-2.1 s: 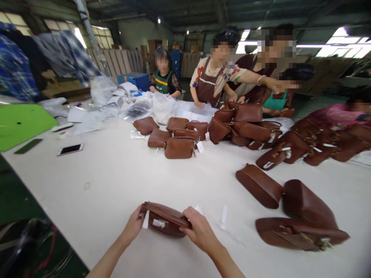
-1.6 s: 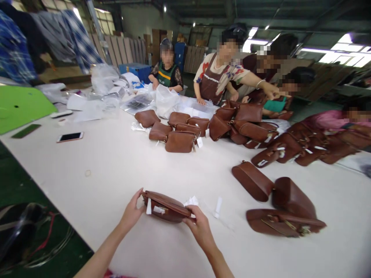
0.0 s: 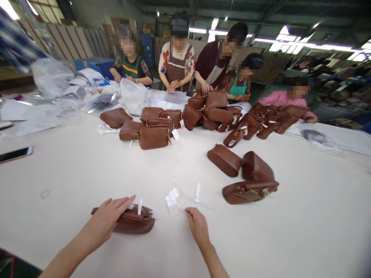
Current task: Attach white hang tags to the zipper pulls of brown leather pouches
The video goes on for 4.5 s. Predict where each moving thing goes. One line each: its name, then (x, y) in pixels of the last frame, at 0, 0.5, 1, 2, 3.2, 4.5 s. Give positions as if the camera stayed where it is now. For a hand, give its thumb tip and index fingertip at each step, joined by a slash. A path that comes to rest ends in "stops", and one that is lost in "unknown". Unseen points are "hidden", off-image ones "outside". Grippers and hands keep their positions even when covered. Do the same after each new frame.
white hang tag with string: hidden (172, 203) (172, 207) (173, 247) (167, 253) (158, 242)
left hand: (111, 219)/(134, 198) (113, 236)/(127, 215) (149, 263)/(163, 246) (176, 231)/(172, 233) (164, 252)/(170, 249) (162, 236)/(162, 240)
right hand: (189, 213)/(183, 211) (173, 211)/(175, 207) (174, 216)/(177, 207) (177, 263)/(178, 253) (175, 231)/(171, 234) (161, 225)/(156, 232)

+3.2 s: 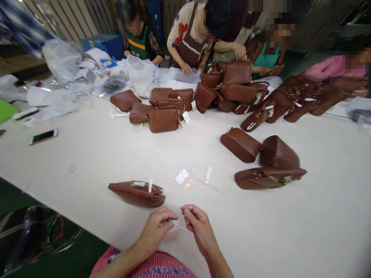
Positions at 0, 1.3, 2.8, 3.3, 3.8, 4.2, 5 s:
white hang tag with string: (176, 226) (168, 217) hidden hidden hidden hidden hidden
left hand: (173, 225)/(179, 223) (171, 212)/(171, 215) (161, 200)/(165, 195) (161, 198)/(165, 195) (164, 198)/(167, 195) (163, 198)/(166, 194) (163, 184)/(160, 193)
right hand: (184, 209)/(180, 211) (170, 202)/(166, 208) (165, 202)/(167, 202) (166, 198)/(169, 197) (165, 192)/(167, 198) (168, 189)/(164, 198) (164, 193)/(166, 194)

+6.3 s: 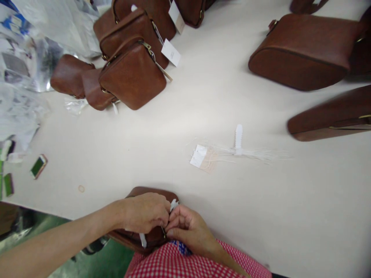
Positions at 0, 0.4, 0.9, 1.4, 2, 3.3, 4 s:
brown leather zip pouch: (143, 222) (142, 224) (135, 218) (132, 226) (119, 237) (118, 267) (118, 267)
white hang tag with string: hidden hidden hidden hidden (172, 246) (178, 275) (175, 270)
left hand: (163, 227)/(160, 235) (161, 227)/(155, 234) (158, 237)/(160, 243) (163, 241)/(156, 246) (160, 241)/(164, 248) (175, 275)/(176, 269) (172, 267)/(170, 268)
right hand: (164, 236)/(169, 225) (165, 230)/(169, 227) (165, 246)/(167, 234) (159, 254)/(166, 241) (177, 228)/(184, 203) (177, 277)/(185, 252) (175, 269)/(183, 252)

